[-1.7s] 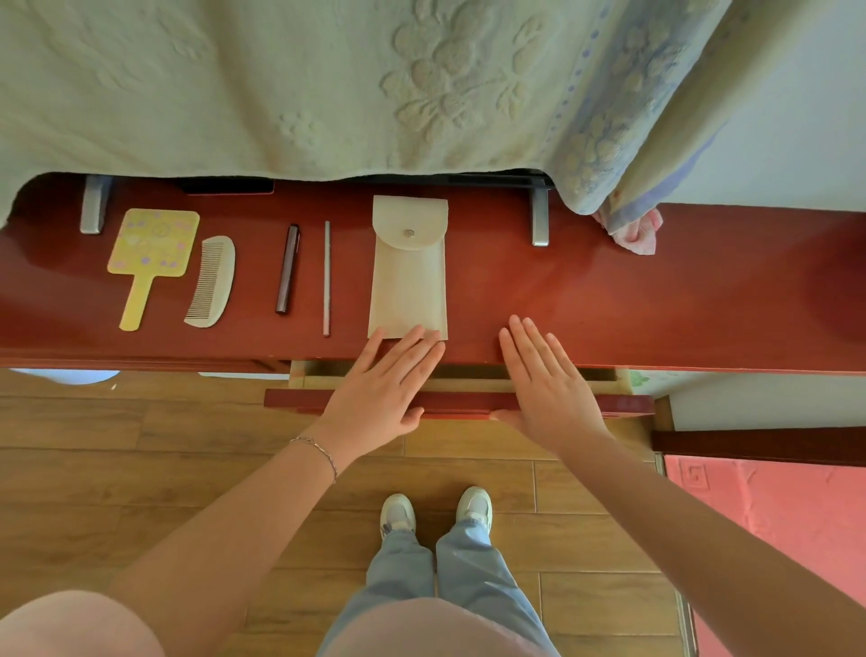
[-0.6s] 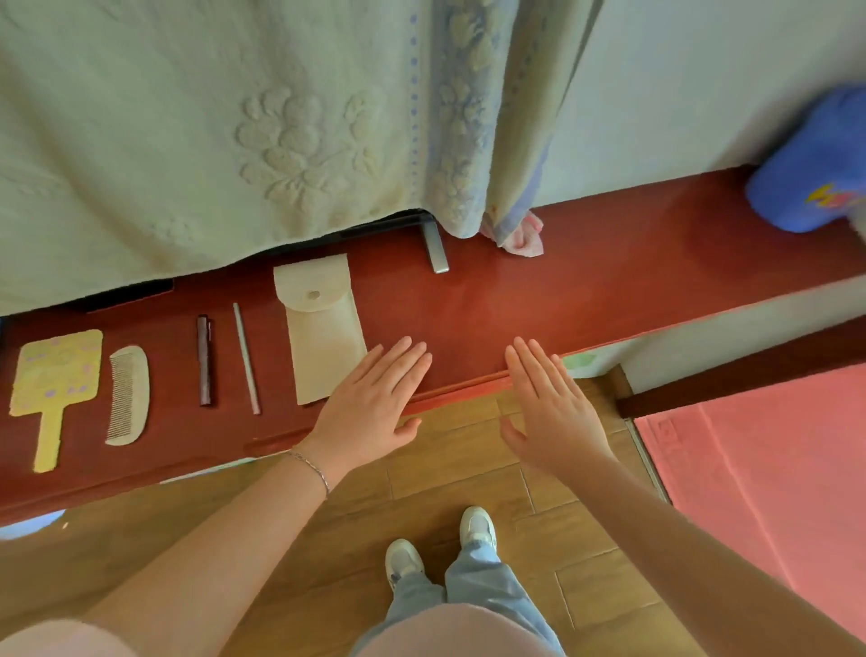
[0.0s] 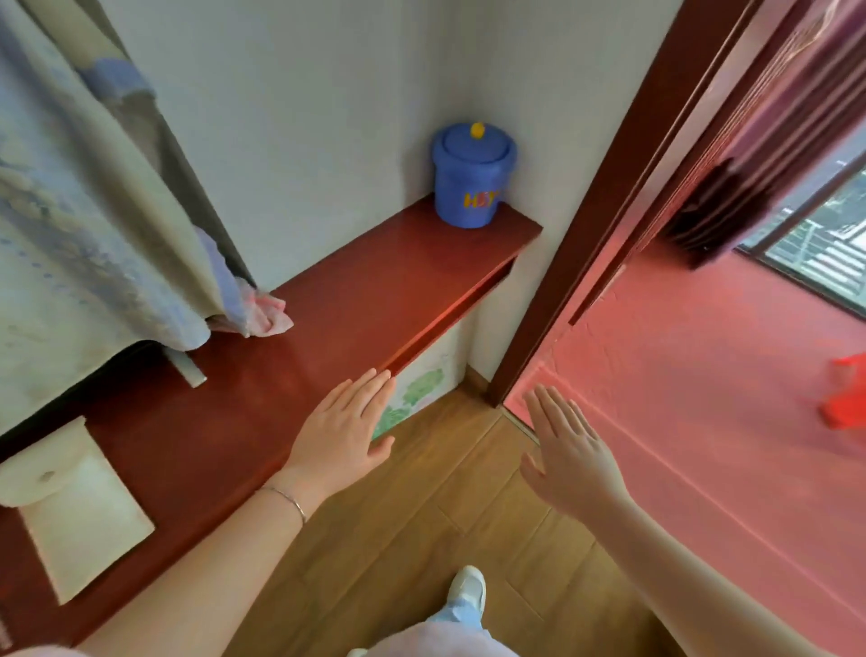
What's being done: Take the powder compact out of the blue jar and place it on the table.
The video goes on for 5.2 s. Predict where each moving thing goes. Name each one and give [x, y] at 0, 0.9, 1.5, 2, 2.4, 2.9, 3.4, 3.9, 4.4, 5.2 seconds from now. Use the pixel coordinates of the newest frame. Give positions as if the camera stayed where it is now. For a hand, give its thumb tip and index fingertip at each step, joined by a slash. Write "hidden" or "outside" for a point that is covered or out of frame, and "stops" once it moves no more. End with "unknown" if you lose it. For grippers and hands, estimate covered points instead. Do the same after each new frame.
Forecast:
blue jar lid with yellow knob: [476, 142] [476, 142] [476, 142] [470, 143] [503, 94] [516, 100] [511, 106] [488, 104] [469, 145] [468, 147]
round white powder compact: hidden hidden hidden hidden hidden hidden hidden [439, 143] [391, 246] [386, 267]
left hand: [388, 443]/[386, 385] [437, 316]/[418, 287] [429, 244]/[416, 222] [434, 202]/[421, 185] [468, 147]/[469, 143] [476, 157]/[469, 173] [476, 134]/[479, 139] [425, 119]/[422, 118] [372, 224]/[371, 227] [365, 248]/[361, 252]
right hand: [522, 460]/[532, 396] [529, 275]/[532, 226] [481, 136]/[483, 112] [481, 132]/[471, 125] [520, 82]/[514, 74] [533, 93]/[528, 76] [527, 96]/[521, 84] [504, 91]/[498, 82] [479, 134]/[471, 127] [477, 133]/[468, 129]

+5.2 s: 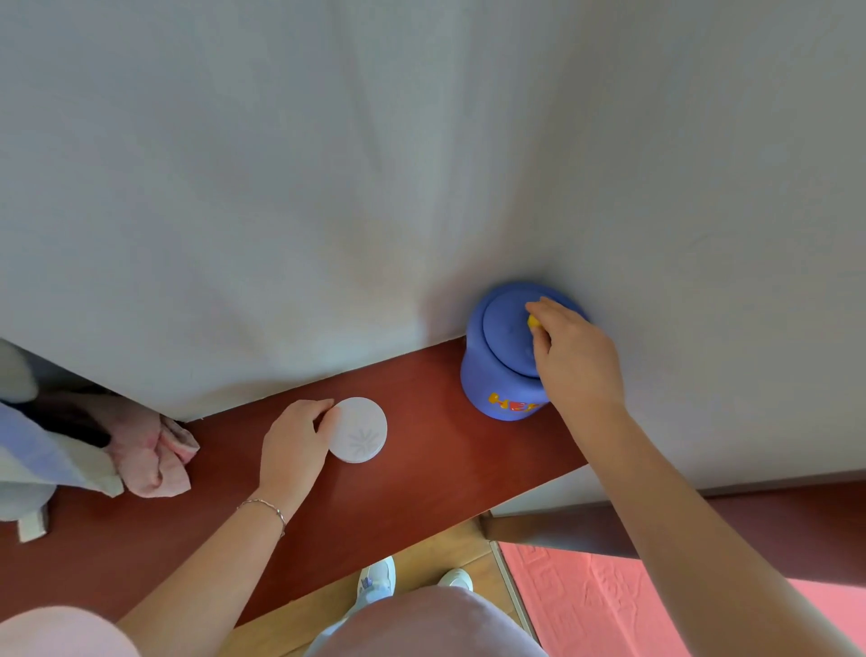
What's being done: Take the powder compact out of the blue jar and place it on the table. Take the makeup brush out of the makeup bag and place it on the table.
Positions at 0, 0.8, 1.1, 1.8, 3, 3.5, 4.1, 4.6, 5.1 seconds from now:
left hand: [330, 407]/[331, 400] [231, 466]/[226, 434] [120, 571]/[112, 531] outside outside outside outside outside outside
right hand: [541, 320]/[534, 299] [286, 483]/[275, 429] [172, 572]/[146, 518] outside outside outside outside outside outside

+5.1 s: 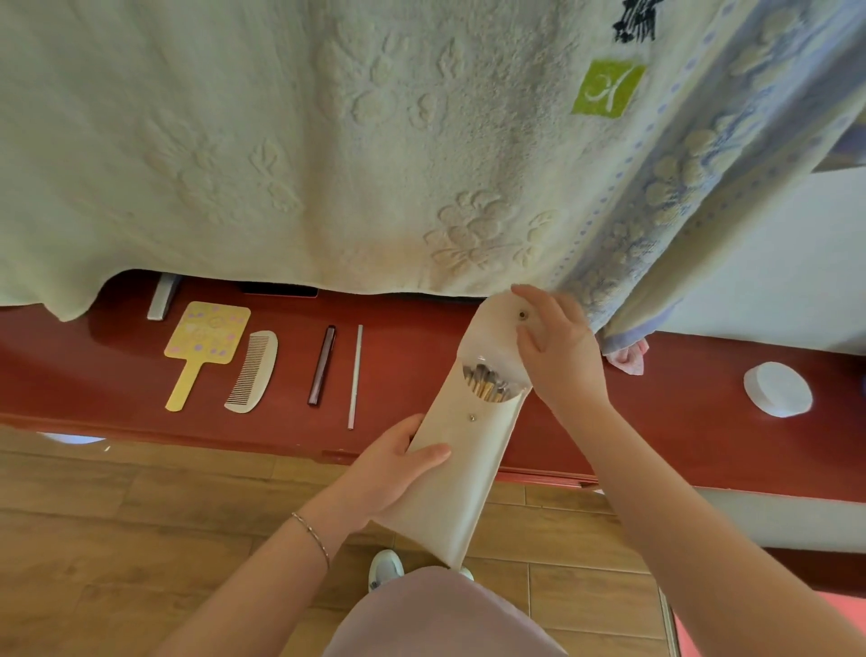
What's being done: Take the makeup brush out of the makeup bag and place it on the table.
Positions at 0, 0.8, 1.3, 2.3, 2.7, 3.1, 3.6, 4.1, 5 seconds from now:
cream makeup bag: [460, 447] [440, 456] [401, 466] [399, 436] [421, 439] [395, 449] [372, 445] [394, 434] [407, 440]
makeup brush in clear sleeve: hidden [468, 394] [462, 364] [476, 389] stops
makeup brush in clear sleeve: hidden hidden hidden hidden [435, 367] [449, 349] [448, 404] [451, 416] [451, 416]
left hand: [453, 444]/[454, 426] [435, 447]/[436, 431] [398, 463]/[393, 449] [397, 425]/[389, 416] [415, 432]/[410, 419] [395, 444]/[385, 432] [371, 442]/[362, 428] [391, 426]/[383, 414] [404, 425]/[404, 413]
right hand: [531, 327]/[514, 289] [455, 373]/[458, 365] [515, 308]/[519, 304] [467, 333]/[467, 331] [428, 360]/[427, 352] [488, 300]/[483, 290] [455, 341]/[453, 333] [464, 320]/[463, 312] [426, 400]/[415, 394]

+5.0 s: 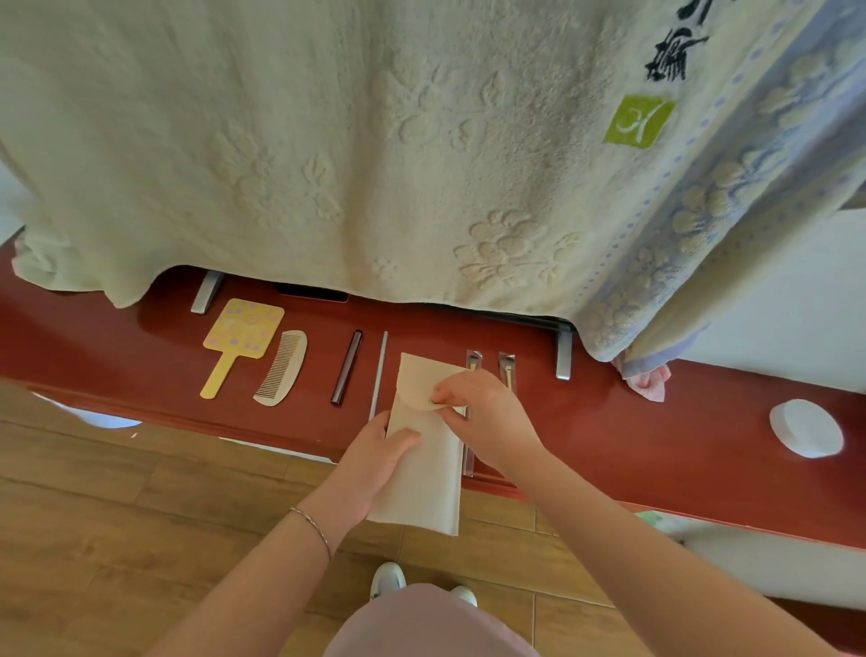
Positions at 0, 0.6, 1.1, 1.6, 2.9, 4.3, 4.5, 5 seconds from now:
cream makeup bag: [424, 444] [421, 439] [429, 436] [425, 414] [424, 393] stops
dark brown cosmetic pencil: [346, 367] [346, 367] [346, 367] [346, 367] [349, 353] [322, 384] [338, 378] [327, 383]
left hand: [422, 429]/[423, 417] [423, 385]/[427, 389] [441, 386]/[438, 390] [435, 372]/[429, 364] [363, 399]/[365, 380] [301, 348]/[333, 370] [325, 377]/[338, 379] [311, 384]/[325, 381]
right hand: [445, 406]/[435, 399] [433, 408]/[421, 397] [430, 389]/[433, 393] [442, 380]/[439, 371] [432, 349]/[432, 334] [345, 375]/[316, 363] [349, 371]/[337, 361] [354, 368]/[343, 368]

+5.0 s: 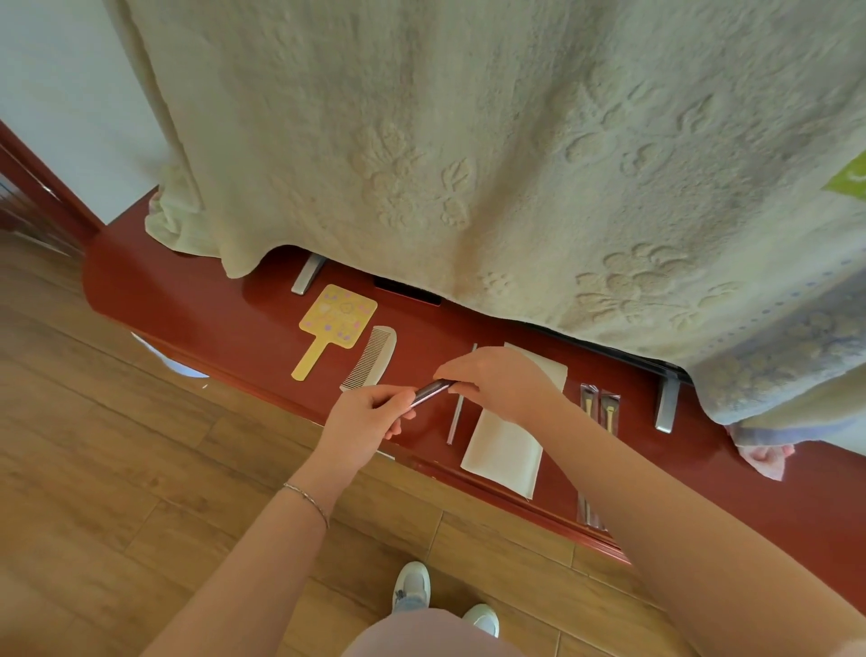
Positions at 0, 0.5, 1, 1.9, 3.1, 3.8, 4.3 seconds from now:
dark brown cosmetic pencil: [425, 393] [416, 390] [343, 389] [411, 381] [418, 377] stops
dark brown pencil cap: hidden hidden [500, 328] [433, 339] [439, 331] stops
thin silver eyebrow pencil: [459, 408] [459, 408] [459, 408] [459, 408] [461, 381] [473, 367] [474, 373]
left hand: [407, 391]/[420, 390] [401, 388]/[412, 384] [328, 388]/[341, 392] [411, 397]/[406, 384] [456, 402]/[451, 388] [468, 391]/[461, 383] [471, 386]/[463, 389]
right hand: [450, 381]/[436, 378] [445, 381]/[429, 368] [503, 327]/[494, 317] [449, 343]/[434, 338] [483, 380]/[477, 372] [480, 332]/[474, 335] [482, 341]/[475, 341]

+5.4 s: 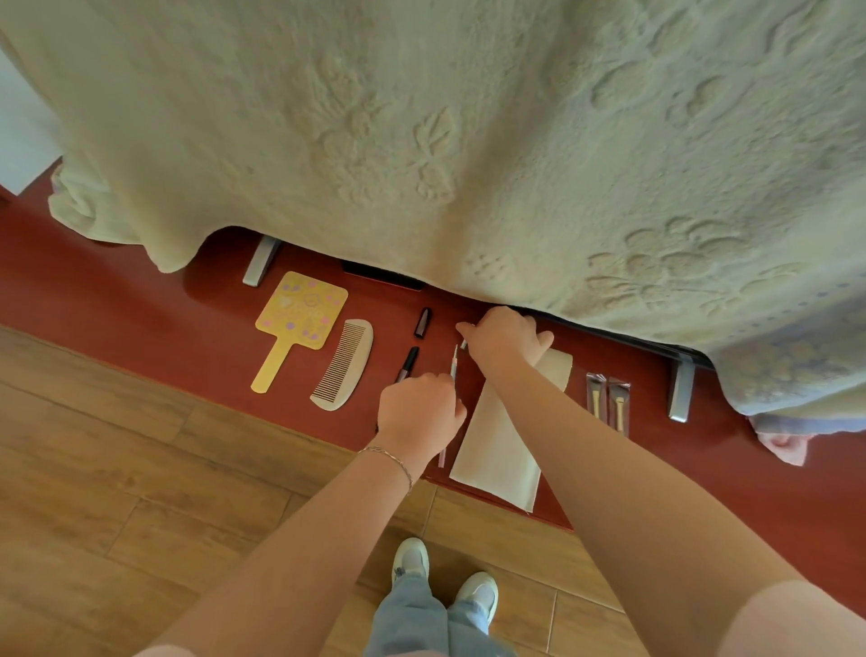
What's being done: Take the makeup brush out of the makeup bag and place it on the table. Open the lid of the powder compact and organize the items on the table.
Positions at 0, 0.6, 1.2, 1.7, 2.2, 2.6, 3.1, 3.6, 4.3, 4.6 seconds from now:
thin silver eyebrow pencil: [451, 393] [452, 377] [463, 405] [463, 405] hidden hidden hidden hidden hidden hidden
left hand: [457, 387]/[441, 388] [459, 391]/[442, 384] [651, 486]/[653, 433] outside outside outside outside outside outside outside
right hand: [464, 317]/[482, 334] [470, 311]/[485, 326] [708, 501]/[720, 470] outside outside outside outside outside outside outside

